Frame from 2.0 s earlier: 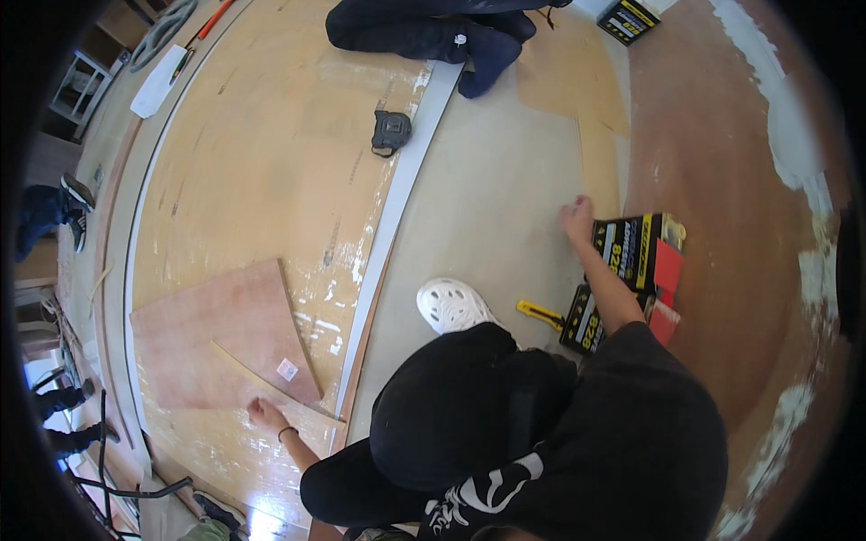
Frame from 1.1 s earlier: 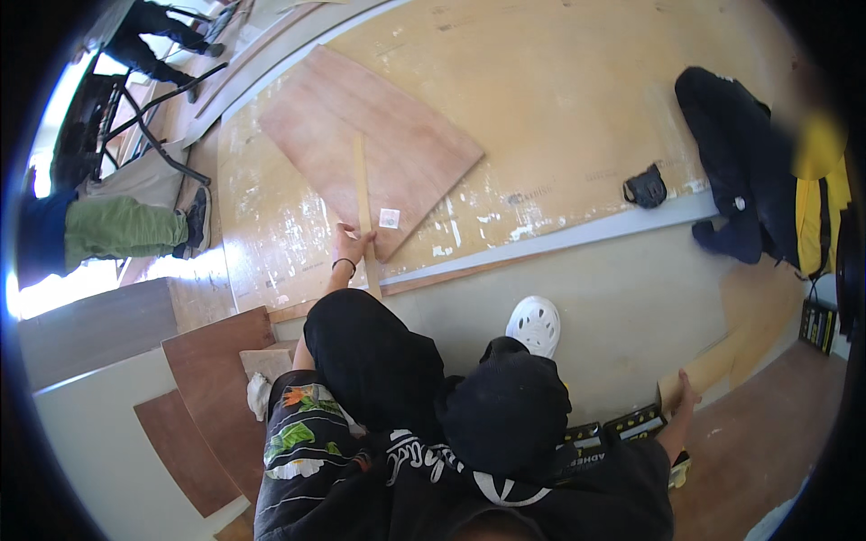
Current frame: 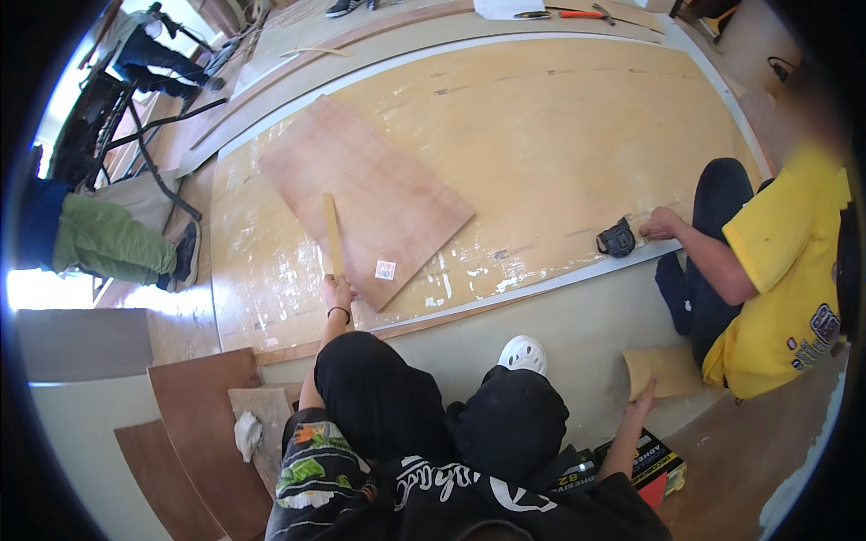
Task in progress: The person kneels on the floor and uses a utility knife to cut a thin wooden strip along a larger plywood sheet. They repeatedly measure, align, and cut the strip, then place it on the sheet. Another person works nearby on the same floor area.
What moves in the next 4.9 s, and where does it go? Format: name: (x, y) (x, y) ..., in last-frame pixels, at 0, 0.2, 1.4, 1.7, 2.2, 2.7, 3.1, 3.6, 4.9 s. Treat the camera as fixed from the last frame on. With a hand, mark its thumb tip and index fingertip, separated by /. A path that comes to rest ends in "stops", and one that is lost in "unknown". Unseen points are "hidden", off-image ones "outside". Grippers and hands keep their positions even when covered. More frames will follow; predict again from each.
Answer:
thin yellow veneer strip: (333, 243) (334, 238) (332, 288) (348, 285) (349, 302) (318, 288) (292, 311) (234, 341) (250, 348)
rectangular yellow veneer sheet: (663, 371) (629, 380) (233, 278) stops
reddish plywood board with sticker: (363, 197) (363, 197) (370, 198) (369, 199) (367, 201) (360, 200) (348, 235) (289, 248) (304, 258)
left hand: (341, 273)/(339, 278) (347, 272)/(341, 274) (345, 295)/(346, 299) (359, 290)/(353, 292) (349, 294)/(346, 292) (311, 270)/(317, 266) (290, 308)/(287, 305) (236, 343)/(238, 336) (250, 347)/(251, 343)
right hand: (656, 375)/(655, 377) (624, 391)/(629, 387) (449, 210)/(467, 192) (442, 202)/(467, 194) (443, 189)/(469, 190) (425, 151)/(443, 166) (420, 232)/(430, 256) (367, 255)/(387, 277) (373, 264)/(393, 279)

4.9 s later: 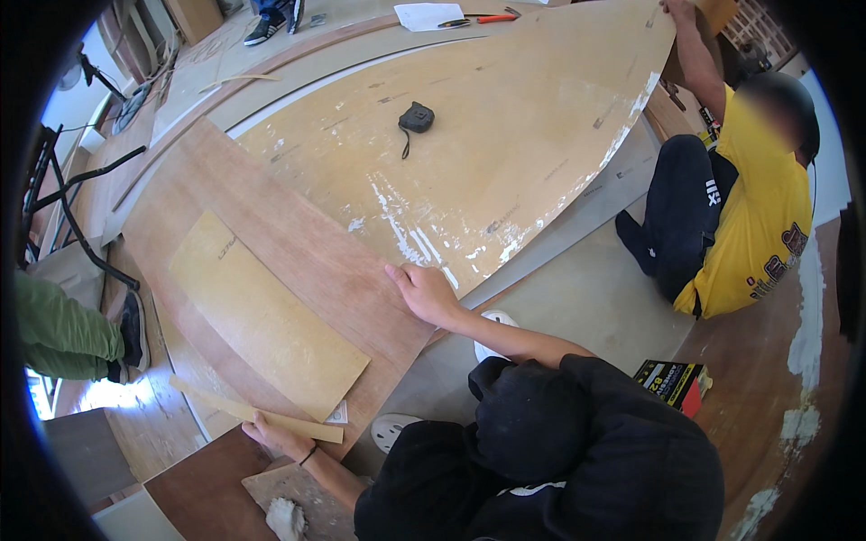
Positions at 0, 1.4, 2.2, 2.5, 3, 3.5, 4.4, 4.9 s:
thin yellow veneer strip: (253, 415) (265, 351) (259, 343) (259, 342) (264, 339) (263, 341) (260, 328) (271, 331)
reddish plywood board with sticker: (275, 298) (307, 255) (309, 250) (308, 252) (308, 246) (299, 238) (304, 237) (309, 238)
left hand: (253, 414)/(251, 409) (270, 353)/(268, 349) (258, 342)/(252, 336) (257, 341)/(252, 335) (259, 337)/(256, 332) (255, 339)/(252, 335) (255, 325)/(249, 323) (272, 330)/(263, 330)
right hand: (387, 268)/(402, 284) (415, 249)/(428, 267) (406, 256)/(416, 270) (401, 254)/(411, 268) (400, 244)/(411, 259) (402, 244)/(412, 258) (393, 251)/(409, 257) (400, 256)/(418, 258)

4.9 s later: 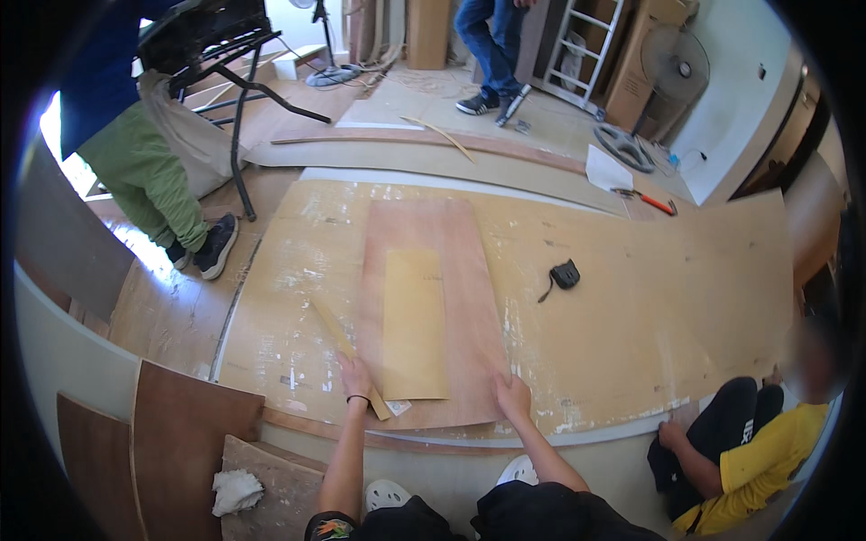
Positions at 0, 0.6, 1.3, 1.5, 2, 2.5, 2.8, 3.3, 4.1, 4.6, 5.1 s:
thin yellow veneer strip: (348, 354) (353, 356) (369, 361) (383, 359) (436, 327) (438, 331) (439, 335) (440, 336) (438, 336) (415, 341) (401, 342)
rectangular yellow veneer sheet: (414, 322) (414, 322) (414, 322) (414, 322) (419, 322) (418, 325) (419, 335) (421, 335) (426, 340) stops
left hand: (351, 356)/(341, 348) (363, 363)/(351, 357) (387, 371)/(364, 365) (397, 381)/(377, 372) (443, 342)/(414, 334) (425, 380)/(388, 360) (431, 387)/(389, 366) (431, 386)/(390, 367) (435, 319)/(425, 311) (416, 322)/(401, 318) (401, 331)/(392, 323)
right hand: (494, 375)/(503, 384) (500, 376)/(510, 372) (452, 395)/(458, 386) (445, 392)/(451, 384) (449, 353)/(452, 350) (437, 387)/(449, 371) (443, 393)/(455, 379) (443, 396)/(457, 382) (444, 399)/(455, 391) (422, 390)/(423, 372) (412, 393)/(411, 375)

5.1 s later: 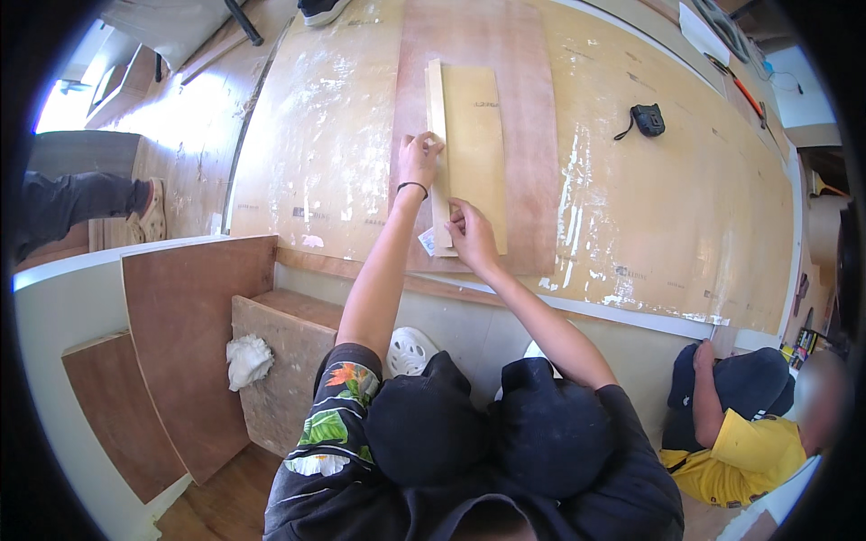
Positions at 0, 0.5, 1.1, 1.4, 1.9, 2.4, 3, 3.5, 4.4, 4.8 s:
thin yellow veneer strip: (440, 158) (438, 160) (441, 162) (445, 162) (467, 165) (465, 164) (467, 165) (461, 164) (457, 156) (465, 143)
rectangular yellow veneer sheet: (472, 157) (472, 157) (472, 157) (472, 164) (494, 164) (493, 163) (496, 162) (492, 157) (495, 139) (526, 97)
left hand: (441, 145)/(430, 135) (446, 155)/(432, 143) (455, 162)/(435, 146) (457, 166)/(438, 150) (474, 168)/(458, 149) (473, 168)/(458, 148) (461, 119)/(445, 116) (456, 119)/(438, 117) (437, 87)/(411, 91) (345, 285)/(300, 252)
right hand: (448, 223)/(450, 200) (451, 235)/(452, 211) (454, 240)/(455, 213) (454, 256)/(449, 230) (499, 260)/(491, 233) (496, 261)/(491, 234) (497, 262)/(491, 236) (494, 267)/(489, 239) (489, 271)/(485, 245) (513, 271)/(511, 229)

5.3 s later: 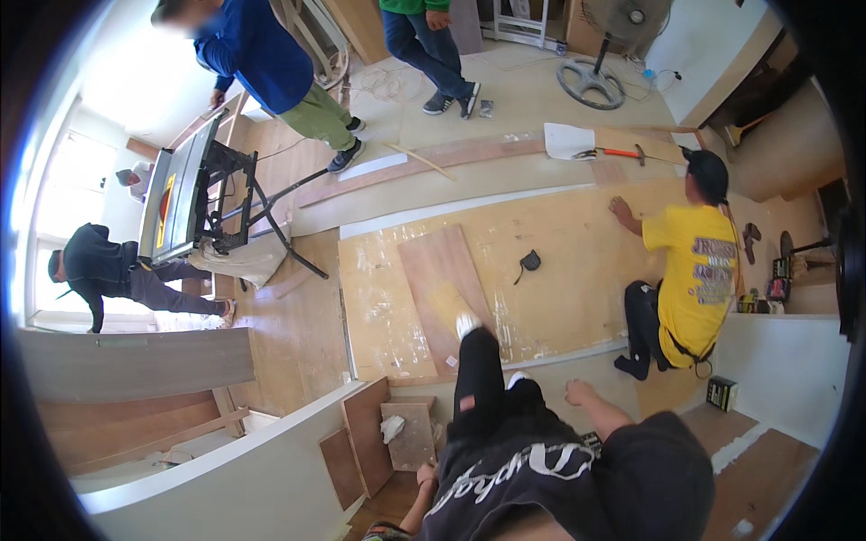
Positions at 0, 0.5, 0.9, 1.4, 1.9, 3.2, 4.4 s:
left hand: (436, 462)/(431, 465) (381, 297)/(380, 302) (348, 150)/(349, 146) (429, 44)/(432, 48) (500, 11)/(500, 16) (682, 22)/(683, 29) (753, 140)/(756, 147)
right hand: (567, 397)/(568, 391) (542, 283)/(545, 283) (532, 254)/(538, 252) (510, 167)/(512, 167) (569, 78)/(572, 83) (612, 109)/(610, 117) (741, 189)/(735, 191)

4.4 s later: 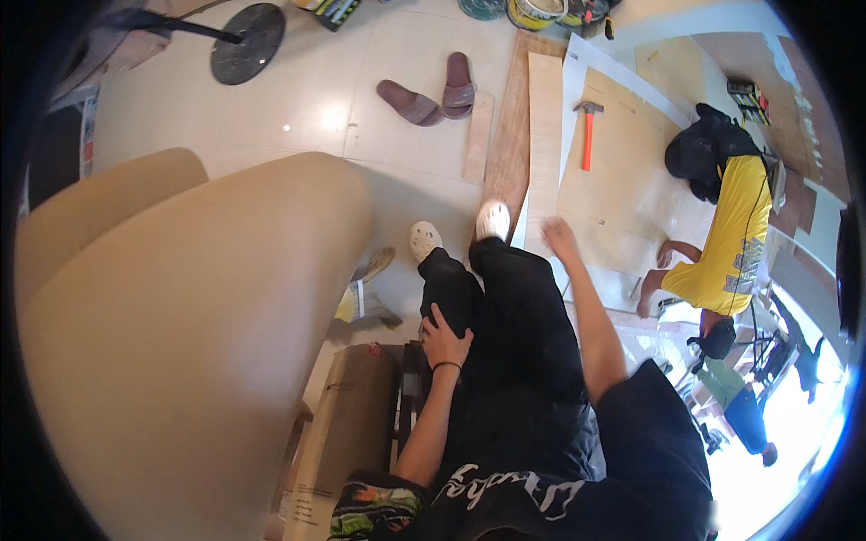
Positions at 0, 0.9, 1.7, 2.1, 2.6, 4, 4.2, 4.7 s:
short pale wood plank: (478, 138) (453, 178) (547, 413) (545, 454) (575, 427) (729, 384) (745, 369) (742, 360)
left hand: (467, 331)/(432, 307) (443, 317)/(406, 290) (370, 265)/(359, 254) (512, 262)/(503, 248) (575, 295)/(566, 288) (677, 354)/(671, 350) (708, 346)/(703, 343) (730, 337)/(723, 336)
right hand: (543, 224)/(546, 221) (426, 196)/(443, 204) (533, 414)/(518, 405) (536, 452)/(521, 437) (574, 428)/(556, 414) (725, 387)/(715, 381) (740, 371)/(732, 371) (739, 360)/(730, 363)

